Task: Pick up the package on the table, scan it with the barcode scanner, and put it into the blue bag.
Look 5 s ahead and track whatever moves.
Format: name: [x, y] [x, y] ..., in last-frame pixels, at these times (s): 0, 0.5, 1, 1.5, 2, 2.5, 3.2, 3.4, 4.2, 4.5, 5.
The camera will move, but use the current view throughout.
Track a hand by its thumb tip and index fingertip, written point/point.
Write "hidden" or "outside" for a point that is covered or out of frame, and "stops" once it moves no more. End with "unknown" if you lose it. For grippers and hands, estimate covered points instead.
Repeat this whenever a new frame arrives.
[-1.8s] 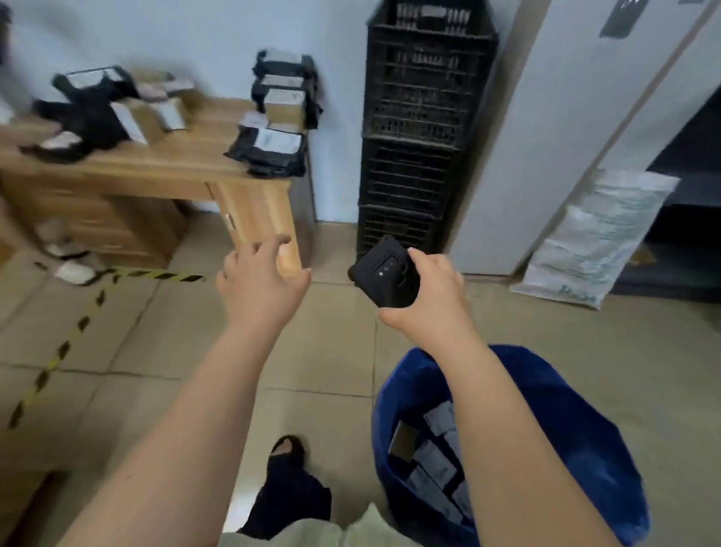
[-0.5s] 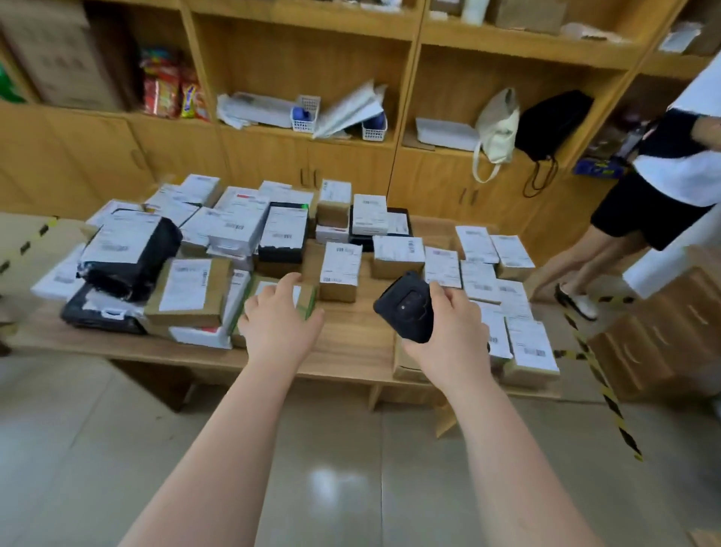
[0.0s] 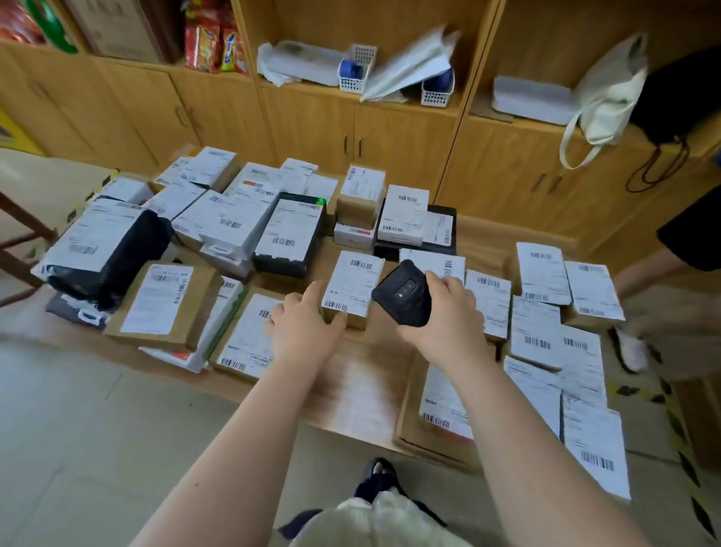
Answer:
black handheld barcode scanner: [403, 294] [398, 270] [424, 247] [425, 277] [438, 283] [511, 300] outside hidden hidden hidden hidden
small box with white label: [351, 286] [359, 271] [366, 261] [375, 263] [380, 260] [432, 238] outside outside hidden hidden hidden
left hand: [343, 309]/[318, 279] [377, 292]/[330, 266] [359, 288]/[338, 242] [358, 291]/[352, 240] [372, 291]/[351, 243] [429, 270]/[405, 217] outside outside unknown
right hand: [399, 323]/[425, 270] [394, 294]/[415, 256] [430, 270]/[437, 217] [434, 296]/[436, 254] [439, 308]/[451, 264] [477, 316]/[515, 302] outside unknown

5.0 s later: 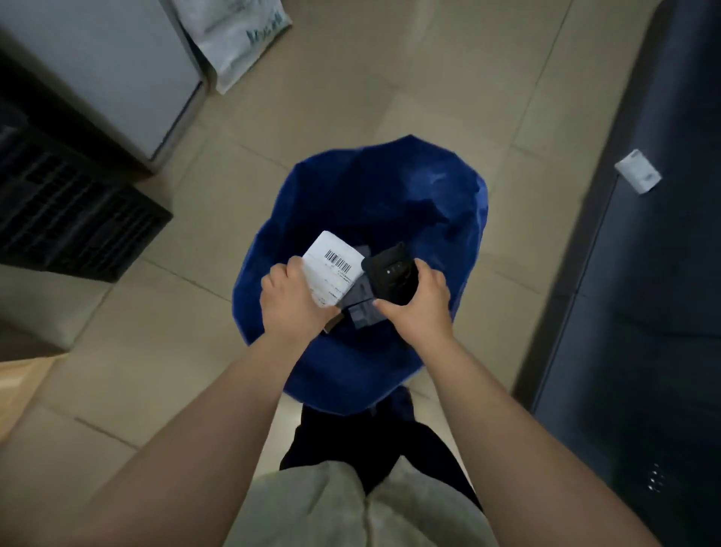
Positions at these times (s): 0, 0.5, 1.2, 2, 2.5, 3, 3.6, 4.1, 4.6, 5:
black handheld barcode scanner: [391, 274] [380, 274] [375, 275] [396, 186] outside [72, 521] hidden hidden hidden hidden
small box with white label: [331, 267] [349, 280] [355, 284] [357, 292] [357, 292] [357, 292] hidden hidden hidden hidden
left hand: [341, 309]/[297, 263] [345, 306]/[330, 275] [355, 297]/[348, 269] [317, 171]/[293, 131] [180, 58]/outside outside unknown
right hand: [374, 299]/[410, 260] [366, 282]/[388, 274] [368, 287]/[385, 271] [375, 219]/[419, 163] [372, 86]/outside outside/[9, 440] unknown

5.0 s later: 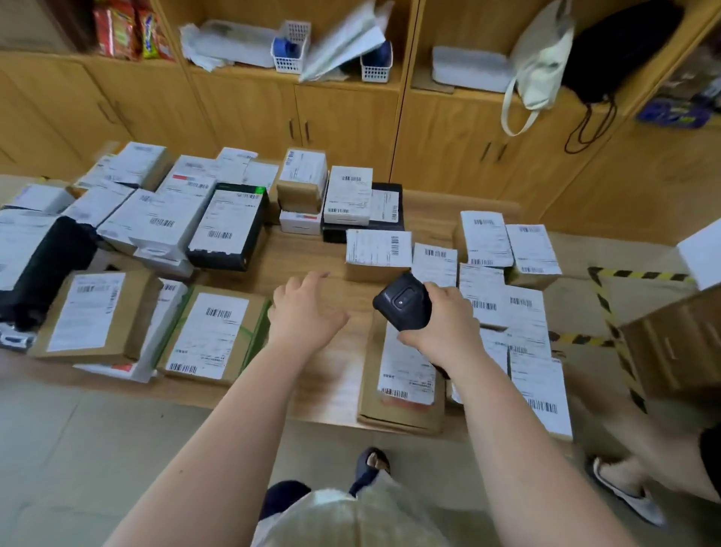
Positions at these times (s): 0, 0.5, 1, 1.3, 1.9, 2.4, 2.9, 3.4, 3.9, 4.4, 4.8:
black handheld barcode scanner: [403, 302] [406, 258] [411, 254] [391, 248] [379, 263] [391, 262] [477, 433] outside hidden hidden hidden
small box with white label: [377, 254] [378, 248] [364, 255] [328, 251] [309, 250] [330, 260] [444, 353] outside hidden hidden hidden
left hand: [348, 309]/[324, 270] [369, 269]/[363, 224] [358, 273]/[348, 230] [320, 279]/[301, 231] [309, 280]/[275, 225] [325, 276]/[300, 236] [412, 376]/[428, 314] outside unknown
right hand: [397, 335]/[416, 297] [396, 280]/[420, 251] [404, 277]/[424, 241] [395, 274]/[405, 217] [389, 286]/[391, 232] [371, 291]/[403, 259] [433, 444]/[498, 440] outside unknown

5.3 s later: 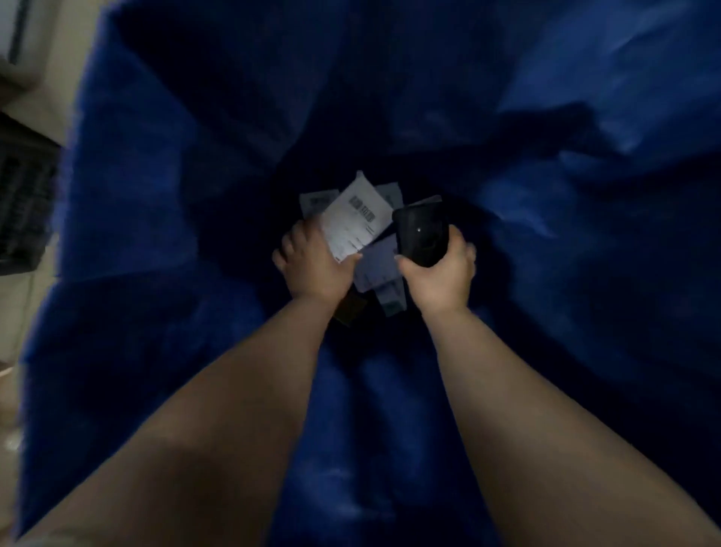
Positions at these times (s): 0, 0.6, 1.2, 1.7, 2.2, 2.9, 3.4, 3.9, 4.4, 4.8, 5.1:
black handheld barcode scanner: [421, 233] [400, 231] [450, 239] hidden hidden hidden hidden hidden outside outside outside
small box with white label: [354, 218] [376, 211] [379, 227] [379, 227] [379, 227] hidden hidden hidden hidden hidden hidden
left hand: [358, 256]/[318, 219] [378, 237]/[357, 197] [375, 259]/[372, 194] unknown
right hand: [396, 258]/[440, 228] [390, 252]/[421, 218] [423, 289]/[500, 204] unknown

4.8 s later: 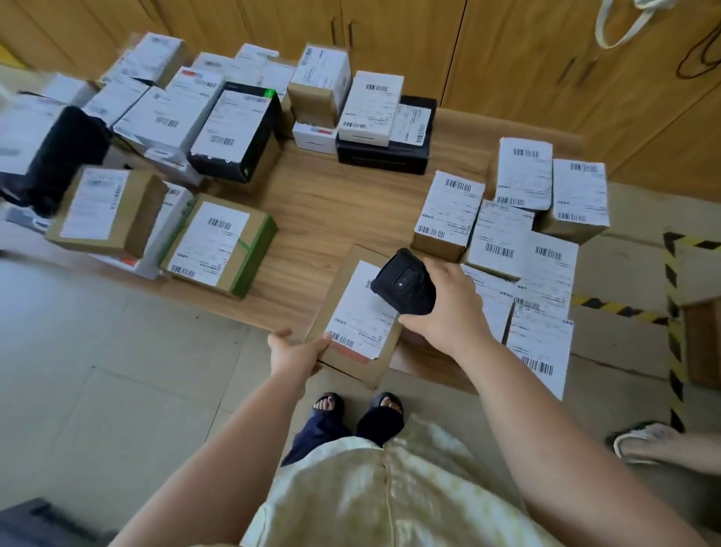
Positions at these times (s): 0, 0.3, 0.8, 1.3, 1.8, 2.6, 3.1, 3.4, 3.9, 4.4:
black handheld barcode scanner: [404, 283] [395, 257] [344, 206] [357, 217] [376, 248] [407, 369] [485, 482] outside hidden hidden
flat brown cardboard box with label: [360, 315] [339, 310] [245, 201] [272, 190] [303, 201] [362, 266] [419, 326] [544, 541] outside outside
left hand: [331, 333]/[295, 332] [292, 341]/[291, 341] [210, 261]/[170, 240] [228, 241]/[190, 218] [226, 217]/[219, 185] [274, 270]/[280, 228] [335, 326]/[343, 287] outside/[469, 536] outside outside
right hand: [401, 315]/[421, 261] [386, 290]/[412, 234] [345, 240]/[365, 163] [358, 252]/[377, 181] [383, 279]/[394, 207] [398, 405]/[442, 341] [465, 517]/[542, 487] outside unknown

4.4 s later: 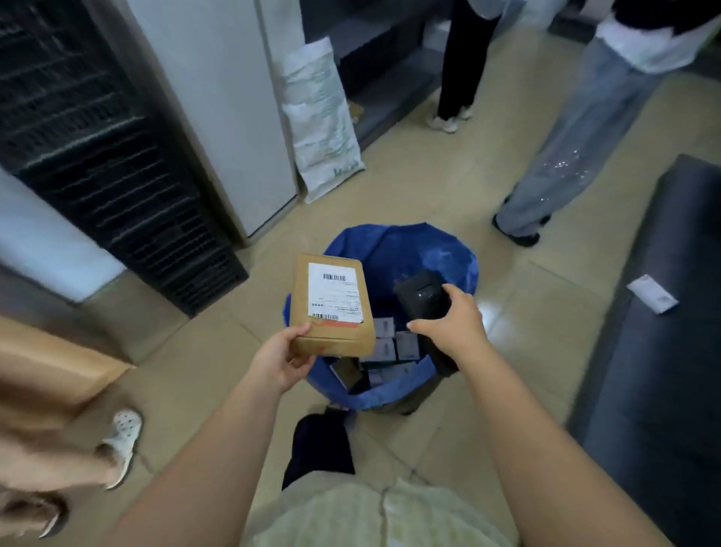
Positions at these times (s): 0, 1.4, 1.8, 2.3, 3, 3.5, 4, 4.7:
black handheld barcode scanner: [424, 299] [398, 336] [394, 328] [393, 273] [360, 162] [234, 262] outside hidden
flat brown cardboard box with label: [332, 302] [382, 331] [379, 340] [379, 340] [379, 340] [379, 340] hidden hidden
left hand: [313, 328]/[309, 331] [366, 340]/[354, 337] [363, 333]/[359, 324] [365, 268]/[364, 253] [316, 182]/[299, 158] [188, 316]/[139, 304] outside unknown
right hand: [408, 322]/[439, 286] [389, 342]/[407, 337] [384, 335]/[403, 329] [380, 283]/[406, 269] [361, 189]/[369, 154] [257, 285]/[227, 233] outside unknown

